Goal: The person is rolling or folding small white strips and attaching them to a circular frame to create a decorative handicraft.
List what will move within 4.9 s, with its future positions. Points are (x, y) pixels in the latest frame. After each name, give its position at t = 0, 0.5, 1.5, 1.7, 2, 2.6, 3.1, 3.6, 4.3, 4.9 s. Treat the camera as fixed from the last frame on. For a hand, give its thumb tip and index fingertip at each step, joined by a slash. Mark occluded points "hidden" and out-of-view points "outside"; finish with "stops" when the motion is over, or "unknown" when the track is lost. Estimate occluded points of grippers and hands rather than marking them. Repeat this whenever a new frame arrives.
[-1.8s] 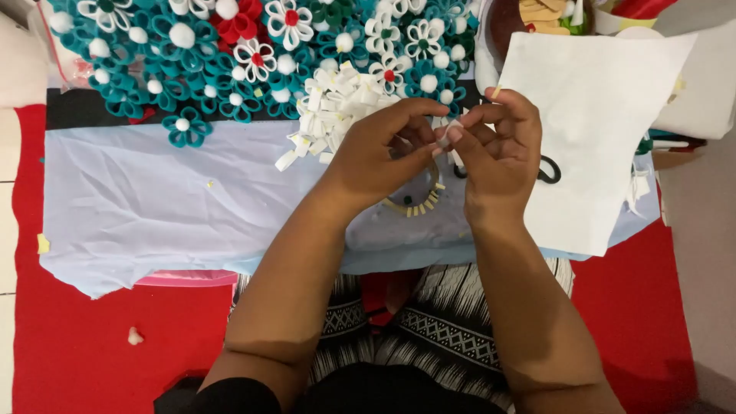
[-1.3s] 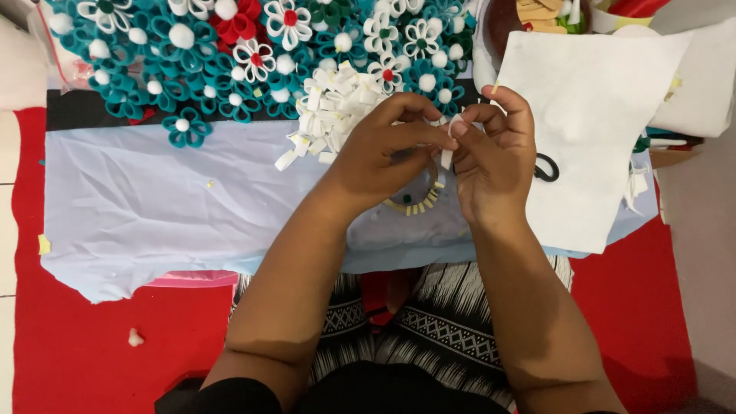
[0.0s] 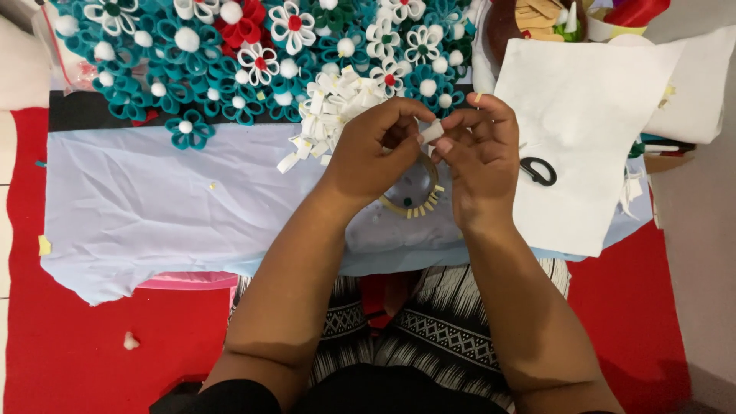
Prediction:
white felt strip: (431, 132) (434, 132) (434, 131) (425, 131) (425, 142) (425, 150) (419, 124) (431, 130) (433, 132) hidden
small yellow tape piece: (477, 99) (476, 101) (479, 101) (452, 112) hidden hidden hidden hidden hidden hidden
left hand: (418, 137)/(431, 121) (434, 138)/(438, 115) (437, 137)/(438, 105) (424, 130)/(426, 94) (422, 143)/(423, 89) (427, 155)/(430, 94) (418, 125)/(418, 82) (430, 130)/(434, 89) (432, 129)/(436, 91) (331, 92)/(325, 52)
right hand: (441, 138)/(477, 97) (445, 137)/(477, 102) (445, 137)/(478, 101) (440, 138)/(453, 118) (438, 141)/(435, 145) (436, 146)/(435, 150) (442, 132)/(444, 128) (443, 125)/(441, 119) (440, 131)/(438, 132) (475, 138)/(468, 132)

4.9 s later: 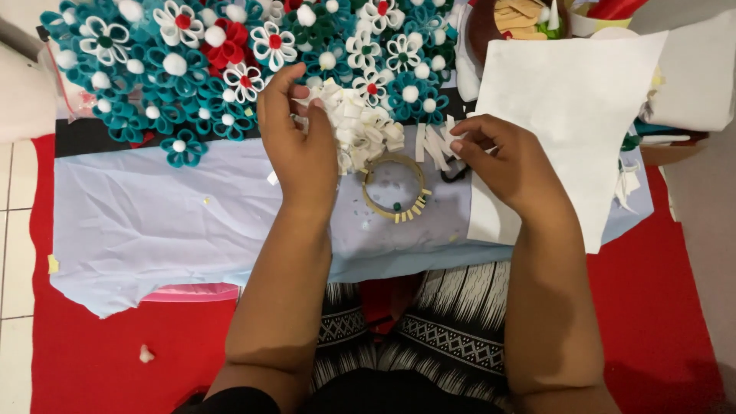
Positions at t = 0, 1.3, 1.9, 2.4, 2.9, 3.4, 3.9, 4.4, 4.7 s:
white felt strip: (420, 143) (420, 141) (421, 135) (413, 134) (414, 135) (412, 128) (411, 134) stops
small yellow tape piece: hidden hidden hidden hidden (444, 111) (435, 108) (462, 96) (457, 101) (456, 101)
left hand: (312, 106)/(302, 69) (398, 157)/(419, 151) (409, 140)/(421, 115) (411, 139)/(416, 108) (407, 131)/(403, 93) (399, 130)/(400, 90) (415, 139)/(415, 97) (416, 135)/(405, 93) (418, 141)/(409, 95)
right hand: (458, 142)/(452, 135) (426, 134)/(419, 99) (435, 127)/(454, 88) (428, 134)/(454, 100) (419, 142)/(444, 107) (417, 139)/(434, 107) (427, 139)/(455, 95) (421, 143)/(454, 97) (422, 143)/(454, 99)

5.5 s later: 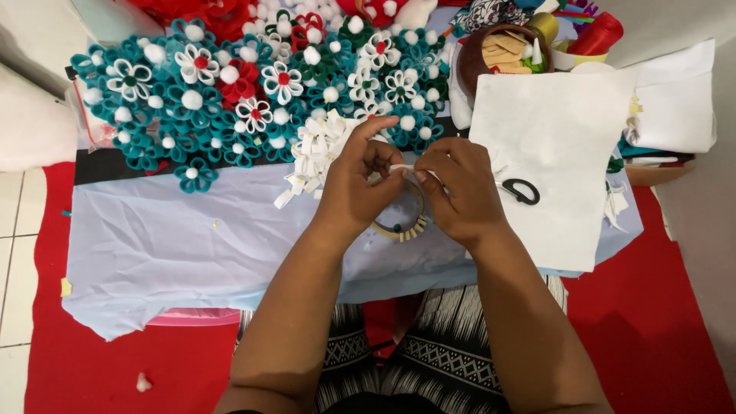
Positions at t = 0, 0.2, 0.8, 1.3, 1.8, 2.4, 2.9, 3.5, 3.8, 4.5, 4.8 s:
white felt strip: (401, 168) (401, 170) (406, 173) (405, 164) (405, 163) (411, 163) (411, 164) (333, 128) hidden hidden hidden
left hand: (403, 171)/(392, 120) (401, 174)/(394, 120) (402, 177)/(403, 126) (409, 167)/(404, 128) (405, 162)/(396, 124) (404, 164)/(405, 133) (409, 163)/(410, 136) (336, 133)/(329, 110) (309, 131)/(297, 104) (386, 176)/(401, 160) (395, 202)/(418, 191)
right hand: (418, 164)/(415, 171) (416, 164)/(413, 171) (415, 166)/(412, 152) (418, 164)/(417, 161) (415, 164)/(413, 159) (418, 163)/(419, 151) (416, 163)/(417, 157) (489, 142)/(485, 134) (441, 173)/(438, 162) (421, 217)/(425, 227) (425, 209)/(424, 215)

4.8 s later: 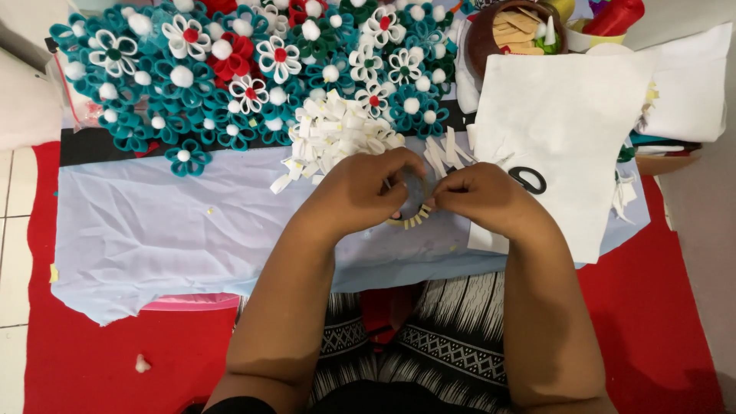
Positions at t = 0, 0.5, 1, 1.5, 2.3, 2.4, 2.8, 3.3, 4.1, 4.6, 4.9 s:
white felt strip: hidden (450, 143) (431, 153) (431, 157) (420, 157) (421, 158) (420, 158) (421, 153) (414, 153) stops
small yellow tape piece: (427, 208) hidden hidden hidden (462, 108) (466, 109) (454, 114) (452, 118) (455, 114) stops
left hand: (399, 187)/(423, 175) (405, 185)/(428, 178) (421, 153)/(428, 128) (433, 164)/(435, 120) (416, 159)/(390, 80) (414, 155)/(390, 81) (415, 156)/(397, 86) (414, 150)/(399, 88) (412, 153)/(390, 93) (419, 158)/(395, 95) (420, 157)/(400, 93)
right hand: (430, 194)/(428, 201) (450, 162)/(454, 126) (442, 159)/(449, 119) (440, 164)/(441, 131) (438, 167)/(453, 114) (438, 165)/(456, 114) (412, 169)/(450, 108) (416, 163)/(449, 113) (424, 160)/(446, 111) (425, 162)/(451, 111) (419, 161)/(448, 113)

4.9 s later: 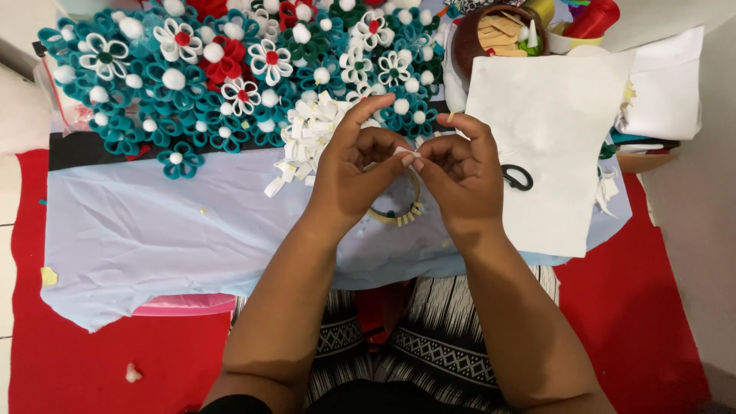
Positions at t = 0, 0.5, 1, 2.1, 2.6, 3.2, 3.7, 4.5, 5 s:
white felt strip: (408, 153) (405, 152) (406, 155) (409, 146) (408, 146) (351, 108) hidden hidden hidden
small yellow tape piece: hidden hidden hidden hidden hidden (417, 206) (417, 206) (420, 206) (436, 126)
left hand: (414, 157)/(393, 95) (404, 150)/(383, 95) (408, 153)/(386, 95) (412, 147)/(388, 100) (413, 146)/(392, 96) (341, 116)/(328, 80) (355, 126)/(370, 108) (397, 174)/(417, 135) (398, 172)/(416, 136)
right hand: (413, 162)/(440, 114) (425, 156)/(418, 160) (424, 157)/(418, 170) (421, 146)/(420, 140) (416, 149)/(416, 147) (422, 169)/(422, 174) (420, 193)/(424, 203) (421, 196)/(423, 202) (437, 168)/(435, 135)

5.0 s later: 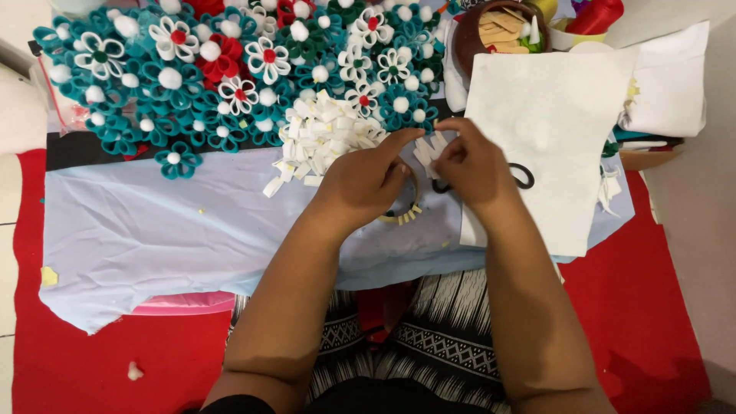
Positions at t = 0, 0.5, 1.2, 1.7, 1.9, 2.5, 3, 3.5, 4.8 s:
white felt strip: hidden (423, 153) (413, 159) (419, 159) (416, 156) (413, 153) (408, 152) (412, 152) (416, 151)
small yellow tape piece: (436, 123) (436, 115) (435, 102) (451, 102) (454, 106) (444, 108) (439, 109) hidden hidden
left hand: (398, 169)/(416, 132) (399, 169)/(422, 138) (404, 149)/(403, 105) (422, 163)/(417, 116) (413, 157)/(405, 112) (405, 148)/(396, 108) (414, 157)/(402, 109) (401, 152)/(392, 105) (404, 150)/(395, 104)
right hand: (438, 165)/(435, 132) (427, 170)/(435, 127) (417, 163)/(435, 105) (420, 158)/(452, 102) (436, 152)/(455, 107) (424, 162)/(444, 111) (418, 160)/(441, 111) (428, 153)/(427, 151) (424, 151)/(429, 140)

